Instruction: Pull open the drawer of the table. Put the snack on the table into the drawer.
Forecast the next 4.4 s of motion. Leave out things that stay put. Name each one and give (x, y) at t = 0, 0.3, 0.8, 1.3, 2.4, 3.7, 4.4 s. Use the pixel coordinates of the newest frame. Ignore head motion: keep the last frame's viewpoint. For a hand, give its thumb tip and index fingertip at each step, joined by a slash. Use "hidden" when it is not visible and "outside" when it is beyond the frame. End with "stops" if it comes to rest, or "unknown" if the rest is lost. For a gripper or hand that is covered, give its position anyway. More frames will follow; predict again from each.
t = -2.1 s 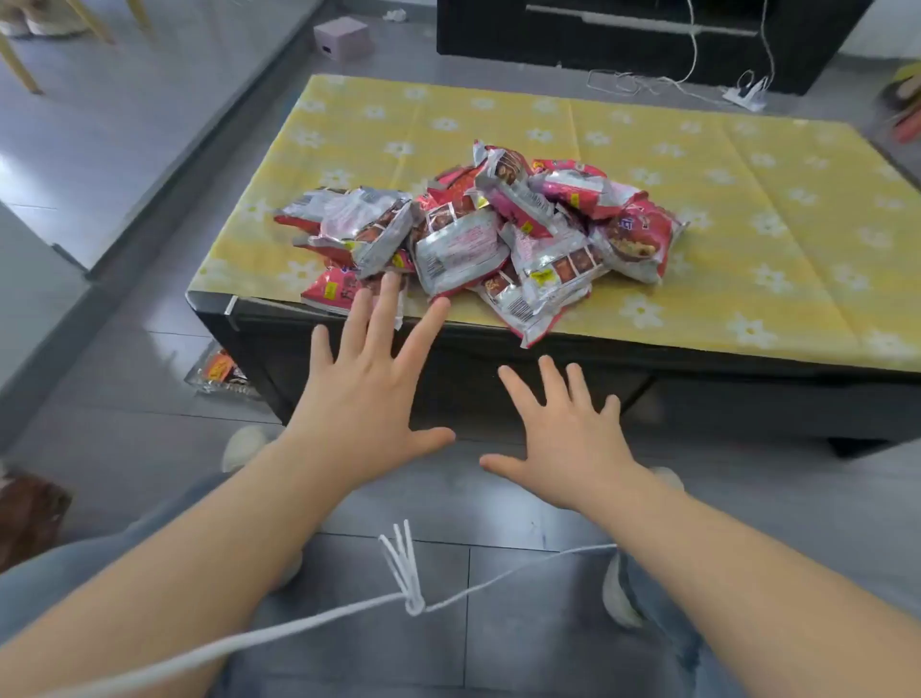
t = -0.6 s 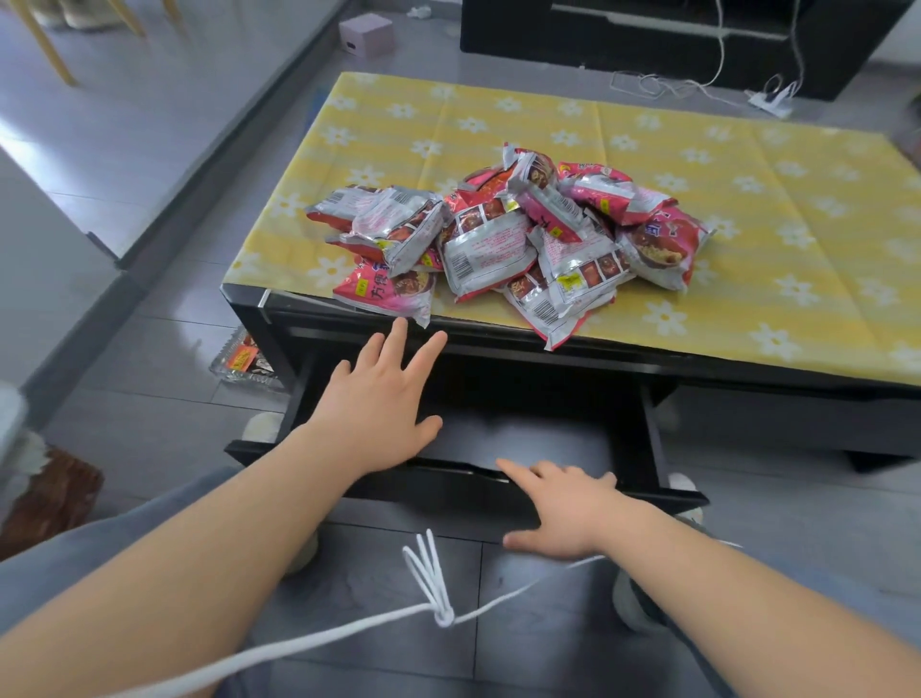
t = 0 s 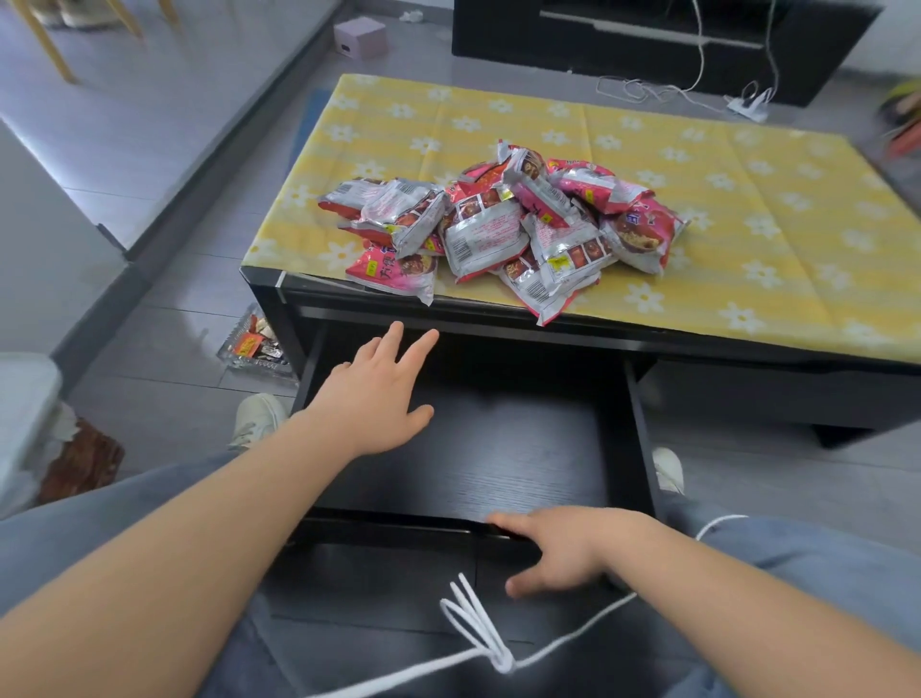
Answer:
black table drawer: (472, 446) (469, 464) stops
pink noodle snack packet: (403, 216) (403, 216) (403, 216) (403, 216) (423, 205) (405, 244) (414, 414)
pink noodle snack packet: (393, 271) (393, 271) (393, 271) (393, 271) (393, 271) (336, 293) (378, 416)
left hand: (432, 404)/(432, 323) (418, 413)/(418, 334) (433, 416)/(436, 337) (432, 380)/(425, 310) (401, 268)/(341, 198) (323, 270)/(315, 276) (390, 414)/(383, 413)
right hand: (505, 586)/(485, 512) (501, 606)/(482, 553) (493, 594)/(486, 561) (487, 398)/(491, 362) (462, 177)/(448, 188) (408, 273)/(414, 264) (397, 407)/(408, 375)

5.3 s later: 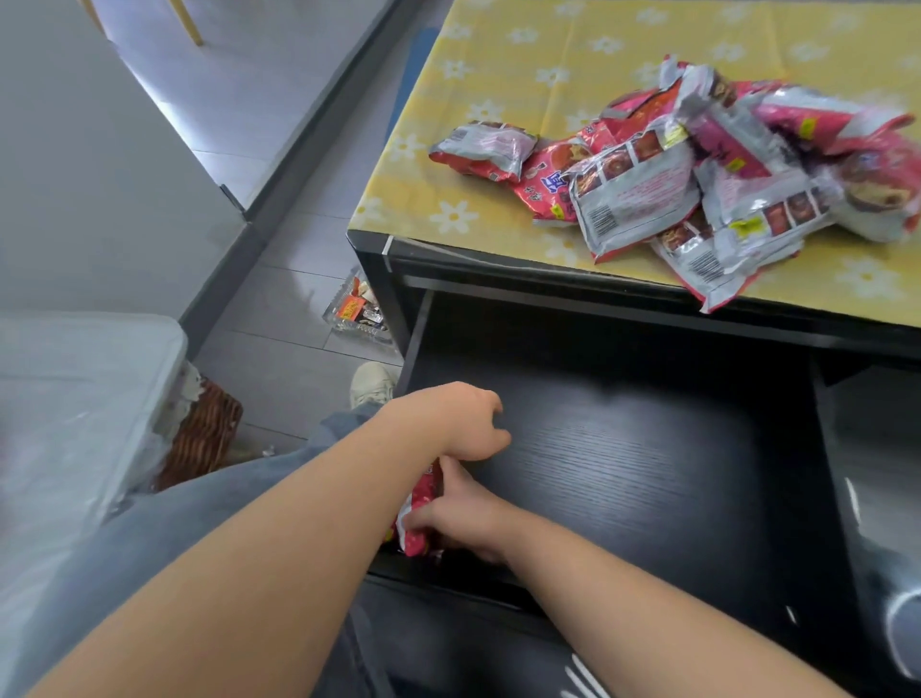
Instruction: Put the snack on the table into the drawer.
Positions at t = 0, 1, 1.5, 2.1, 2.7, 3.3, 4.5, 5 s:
pink noodle snack packet: (399, 521) (420, 510) stops
pink noodle snack packet: (633, 190) (633, 190) (651, 179) (650, 204) (597, 336) (566, 351) (577, 369) (571, 396)
pink noodle snack packet: (763, 213) (763, 213) (745, 209) (849, 216) (757, 289) (696, 350) (686, 390) (654, 377)
left hand: (507, 427)/(497, 398) (550, 326)/(547, 272) (648, 218)/(635, 128) (660, 237)/(620, 190) (531, 344)/(649, 314) (595, 310)/(519, 214) (577, 317)/(564, 323) (623, 382)/(612, 382)
right hand: (404, 526)/(415, 466) (601, 338)/(624, 278) (697, 276)/(758, 203) (844, 260)/(843, 206) (775, 320)/(772, 256) (741, 347)/(693, 306) (669, 329)/(635, 366) (667, 314)/(629, 327)

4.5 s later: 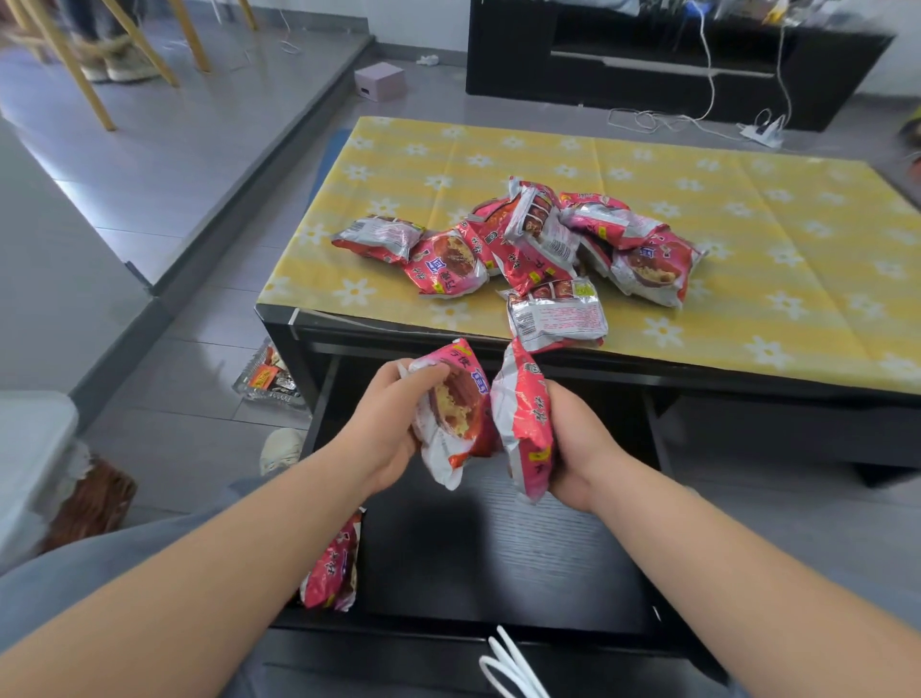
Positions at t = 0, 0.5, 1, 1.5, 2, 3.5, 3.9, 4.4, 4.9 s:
pink noodle snack packet: (452, 410) (450, 433) (460, 425) (412, 535) (352, 572) (352, 537) stops
pink noodle snack packet: (524, 417) (503, 410) (500, 421) (442, 513) (392, 569) (388, 542) stops
pink noodle snack packet: (448, 263) (448, 263) (448, 263) (448, 263) (448, 263) (448, 263) (454, 255) (455, 301) (440, 344)
pink noodle snack packet: (557, 314) (557, 314) (557, 314) (557, 314) (557, 314) (549, 318) (546, 327) (557, 304) (535, 331)
left hand: (445, 367)/(439, 374) (483, 416)/(480, 419) (474, 418)/(456, 367) (430, 469)/(440, 484) (396, 483)/(382, 460) (443, 346)/(444, 304) (440, 308)/(461, 243) (451, 307)/(437, 281) (448, 350)/(421, 339)
right hand: (513, 373)/(488, 402) (507, 362)/(486, 374) (504, 366)/(485, 377) (456, 451)/(476, 448) (383, 498)/(408, 492) (538, 369)/(551, 310) (552, 364)/(549, 310) (557, 285)/(553, 289) (548, 347)/(550, 313)

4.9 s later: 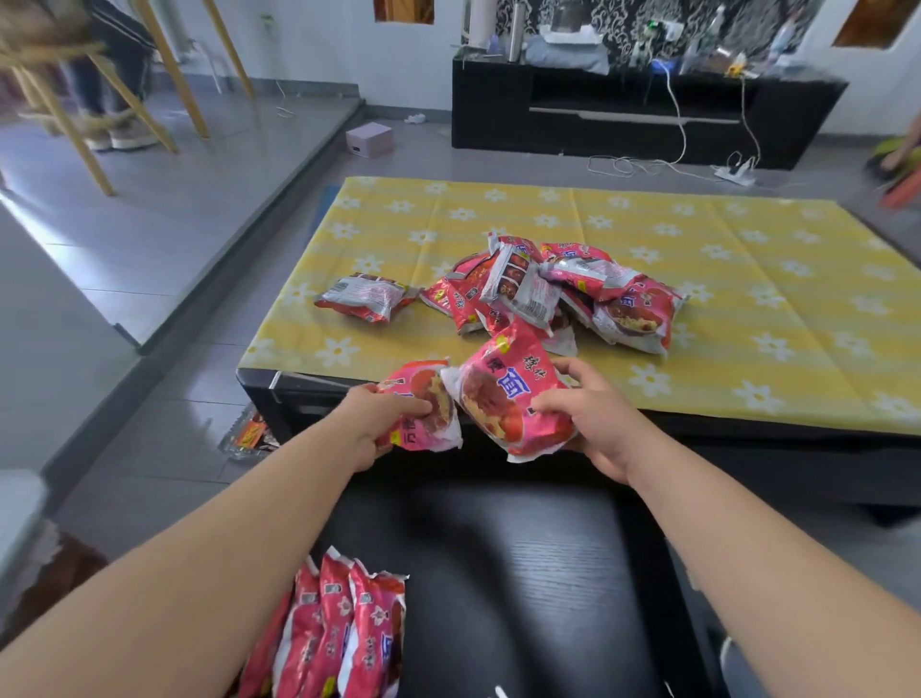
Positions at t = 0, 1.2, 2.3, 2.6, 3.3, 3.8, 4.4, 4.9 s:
pink noodle snack packet: (422, 406) (428, 605) (396, 647) (399, 627) stops
pink noodle snack packet: (515, 391) (462, 606) (436, 633) (426, 627) stops
pink noodle snack packet: (518, 285) (518, 285) (518, 285) (518, 285) (522, 286) (523, 303) (476, 407) (452, 453)
pink noodle snack packet: (638, 314) (638, 314) (638, 314) (638, 314) (643, 307) (622, 331) (607, 363) (547, 382)
left hand: (431, 411)/(404, 399) (451, 590)/(418, 542) (404, 551)/(405, 501) (428, 494)/(424, 447) (495, 306)/(474, 279) (508, 316)/(504, 312) (419, 381)/(431, 361) (398, 416)/(417, 390)
right hand: (529, 408)/(530, 372) (440, 533)/(420, 546) (437, 539)/(446, 538) (472, 457)/(495, 423) (593, 341)/(622, 300) (590, 361)/(611, 335) (589, 399)/(623, 343) (550, 426)/(554, 374)

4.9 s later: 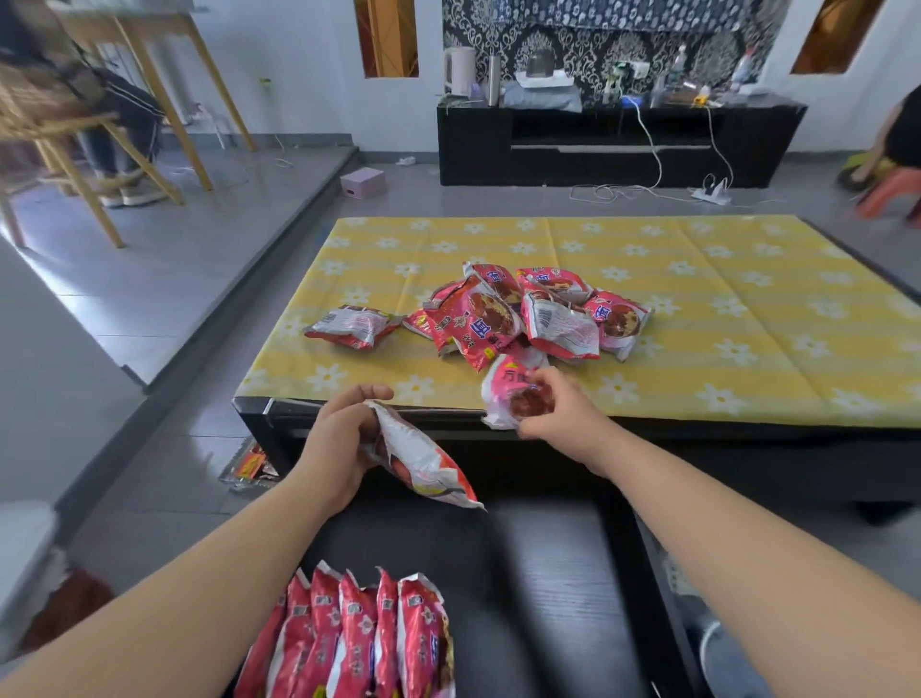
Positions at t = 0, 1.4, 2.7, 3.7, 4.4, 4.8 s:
pink noodle snack packet: (422, 458) (440, 617) (427, 645) (434, 647) (435, 648) (437, 627)
pink noodle snack packet: (515, 393) (462, 619) (464, 655) (470, 653) (473, 647) (490, 656)
left hand: (374, 428)/(391, 403) (452, 527)/(453, 551) (441, 599)/(414, 579) (443, 538)/(424, 492) (456, 593)/(426, 589) (444, 572)/(432, 577)
right hand: (518, 432)/(521, 385) (457, 591)/(436, 537) (409, 668)/(430, 605) (461, 514)/(485, 455) (463, 584)/(462, 536) (480, 628)/(487, 597)

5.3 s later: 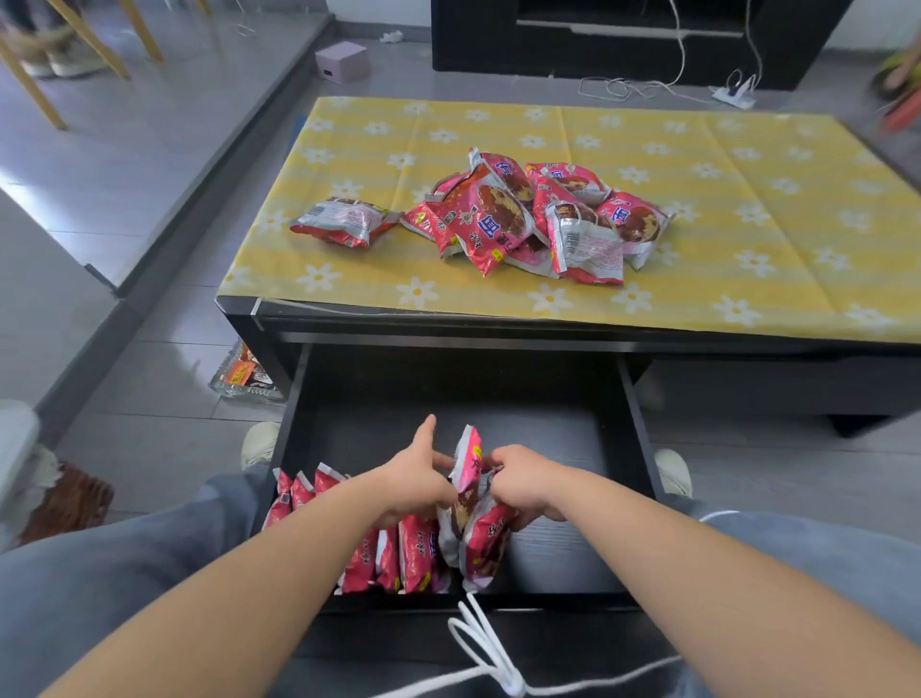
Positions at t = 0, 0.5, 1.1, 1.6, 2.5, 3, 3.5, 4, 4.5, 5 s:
pink noodle snack packet: (462, 496) (448, 533) (450, 519) (441, 542) (443, 551) (460, 528) stops
pink noodle snack packet: (489, 535) (488, 541) (489, 540) (474, 545) (475, 554) (480, 529) stops
pink noodle snack packet: (484, 219) (484, 219) (484, 219) (484, 219) (484, 219) (484, 219) (484, 219) (485, 210) (467, 251) (444, 286)
pink noodle snack packet: (586, 245) (586, 245) (586, 245) (586, 245) (586, 245) (586, 245) (581, 234) (575, 249) (584, 242) (510, 300)
left hand: (447, 503)/(435, 417) (449, 517)/(449, 485) (444, 530)/(428, 501) (441, 486)/(435, 483) (426, 471)/(393, 464) (460, 403)/(440, 346) (495, 284)/(471, 239) (500, 211)/(423, 203) (469, 257)/(465, 247) (457, 297)/(461, 280)
right hand: (501, 487)/(476, 467) (507, 488)/(466, 475) (492, 509)/(485, 466) (436, 489)/(458, 457) (408, 516)/(458, 467) (472, 389)/(497, 317) (537, 276)/(573, 213) (552, 283)/(558, 213) (611, 208)/(593, 201) (505, 301)/(501, 280)

